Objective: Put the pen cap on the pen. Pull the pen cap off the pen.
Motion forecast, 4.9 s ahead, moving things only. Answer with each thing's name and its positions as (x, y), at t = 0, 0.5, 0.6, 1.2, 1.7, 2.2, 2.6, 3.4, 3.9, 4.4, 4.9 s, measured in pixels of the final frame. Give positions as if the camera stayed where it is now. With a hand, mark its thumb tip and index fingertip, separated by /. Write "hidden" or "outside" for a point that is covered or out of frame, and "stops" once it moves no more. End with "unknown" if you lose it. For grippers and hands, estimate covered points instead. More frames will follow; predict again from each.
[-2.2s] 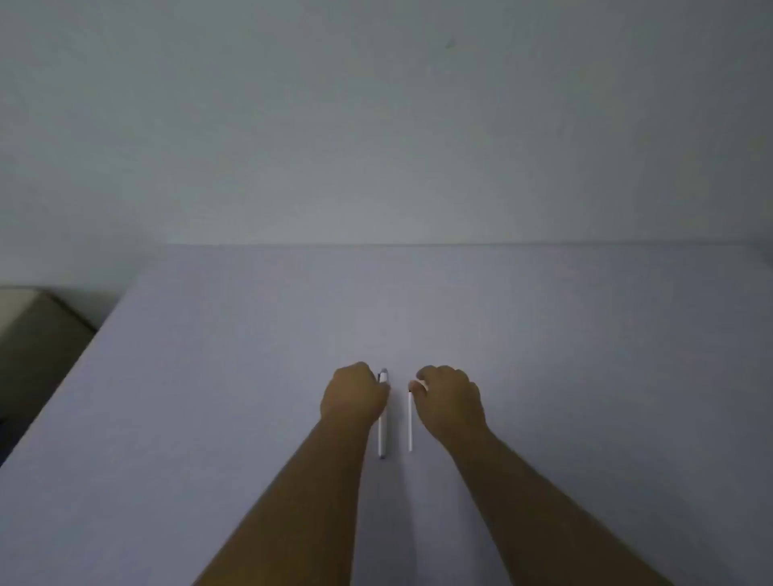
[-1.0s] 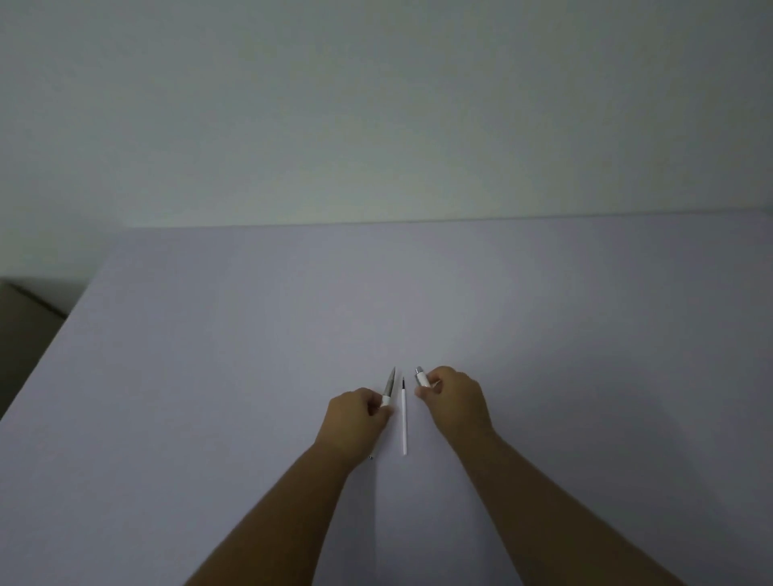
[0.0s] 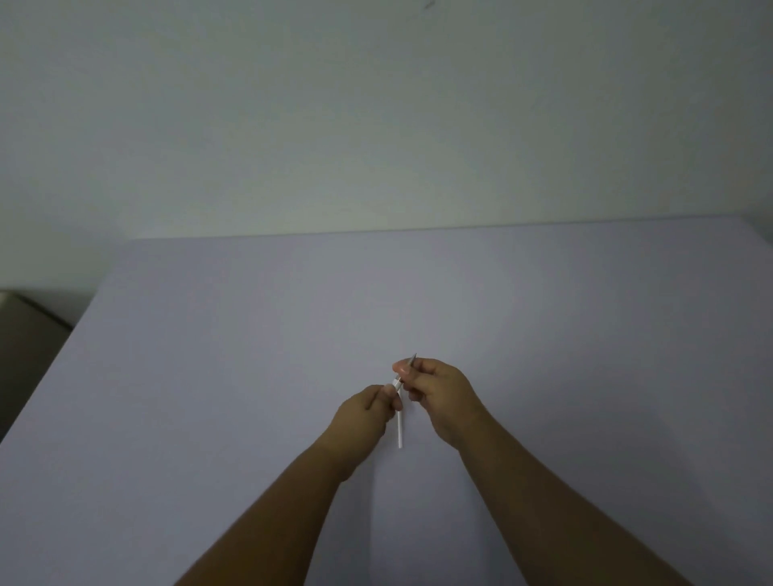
white pen barrel: (391, 393) (390, 404) (389, 405) (389, 408) (389, 406) (393, 405) (396, 402) (386, 401) (386, 415) (402, 410) (381, 416)
silver pen tip section: (407, 367) (405, 379) (405, 380) (406, 381) (408, 381) (410, 383) (416, 376) (455, 319) (426, 408) (434, 408) (434, 408)
dark ink pen refill: hidden hidden hidden hidden hidden hidden hidden (407, 368) (399, 386) (418, 376) (455, 388)
left hand: (386, 382)/(403, 408) (382, 391)/(394, 420) (381, 393)/(393, 421) (380, 394)/(392, 423) (381, 396)/(392, 423) (387, 392)/(397, 419) (390, 390)/(400, 416) (385, 387)/(402, 393) (383, 405)/(397, 408) (401, 397)/(411, 403) (383, 409)/(390, 419)
right hand: (400, 367)/(391, 368) (393, 372)/(396, 384) (395, 378)/(391, 374) (397, 380)/(393, 375) (396, 379)/(394, 381) (402, 371)/(402, 384) (408, 374)/(403, 373) (449, 321)/(441, 308) (425, 406)/(428, 406) (411, 377)/(412, 388) (450, 392)/(455, 398)

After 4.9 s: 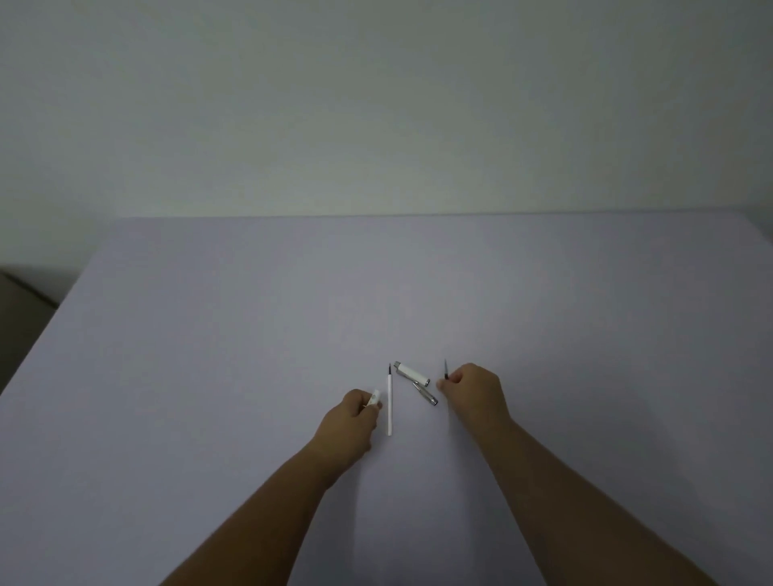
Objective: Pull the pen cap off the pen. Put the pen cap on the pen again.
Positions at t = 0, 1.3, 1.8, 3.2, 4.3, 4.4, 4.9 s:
white pen barrel: (371, 404) (352, 418) (372, 408) (371, 409) (383, 400) stops
silver pen tip section: (426, 394) hidden hidden (413, 357) (399, 373) (403, 373) (408, 371)
white pen refill: (390, 400) (382, 376) (399, 366) (385, 384) hidden hidden hidden
left hand: (373, 397)/(380, 406) (356, 417)/(351, 416) (375, 406)/(374, 405) (376, 404)/(382, 384) (385, 398)/(383, 394) (387, 397)/(383, 392) (391, 395)/(390, 393)
right hand: (441, 381)/(447, 387) (387, 370)/(389, 375) (399, 364)/(396, 372) (413, 358)/(410, 356) (392, 373)/(392, 375) (388, 372)/(400, 380) (393, 360)/(399, 379)

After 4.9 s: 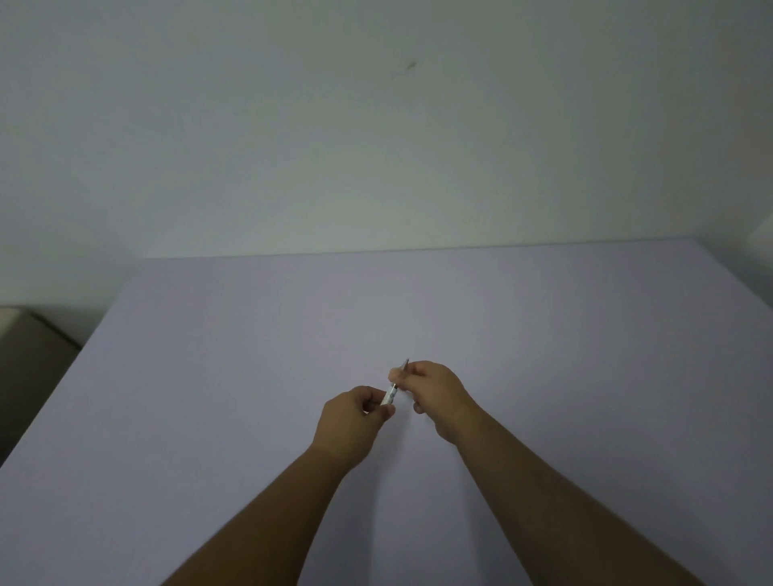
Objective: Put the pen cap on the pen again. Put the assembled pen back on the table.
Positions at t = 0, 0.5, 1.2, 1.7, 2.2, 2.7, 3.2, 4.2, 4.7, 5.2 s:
white pen barrel: (385, 401) (391, 400) (397, 401) (396, 398) (395, 398) (396, 395) (381, 414) (392, 421) (394, 428) (395, 432)
white pen cap with clip: (410, 388) (410, 388) (410, 388) (410, 388) (410, 388) (410, 388) (410, 388) (400, 365) (399, 379) (399, 384)
silver pen tip section: (401, 373) (403, 375) (413, 375) (412, 370) (410, 371) (410, 369) (384, 375) hidden hidden hidden
left hand: (388, 398)/(387, 398) (394, 398)/(392, 400) (401, 398)/(401, 401) (398, 398)/(397, 401) (398, 397)/(397, 402) (398, 392)/(397, 397) (385, 402)/(386, 409) (397, 406)/(396, 412) (396, 411)/(395, 415) (400, 418)/(401, 422)
right hand: (388, 366)/(394, 382) (394, 359)/(395, 373) (395, 366)/(411, 386) (401, 365)/(400, 372) (398, 361)/(401, 373) (398, 365)/(402, 375) (421, 371)/(418, 372) (393, 366)/(397, 370) (390, 382)/(396, 387) (392, 384)/(395, 392)

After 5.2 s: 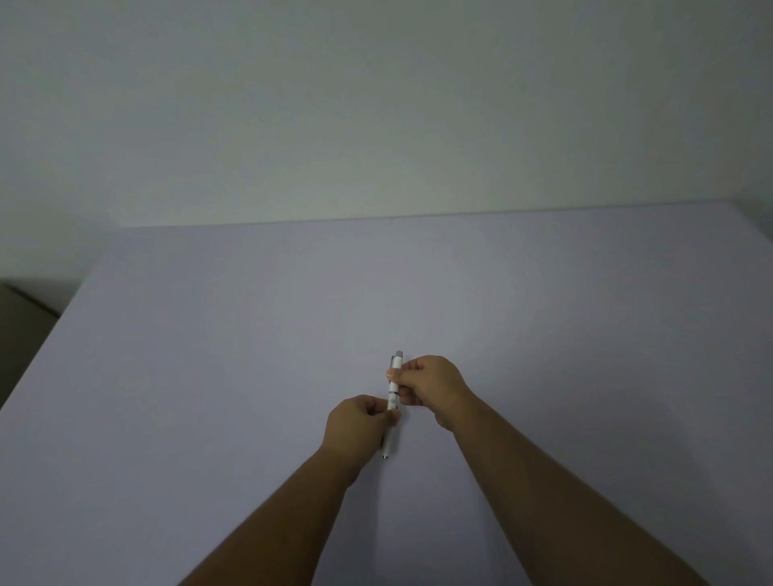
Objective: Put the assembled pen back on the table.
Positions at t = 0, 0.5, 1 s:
dark ink pen refill: hidden (438, 383) (415, 390)
right hand: (388, 371)/(391, 379) (442, 390)/(449, 393) (414, 399)/(421, 408)

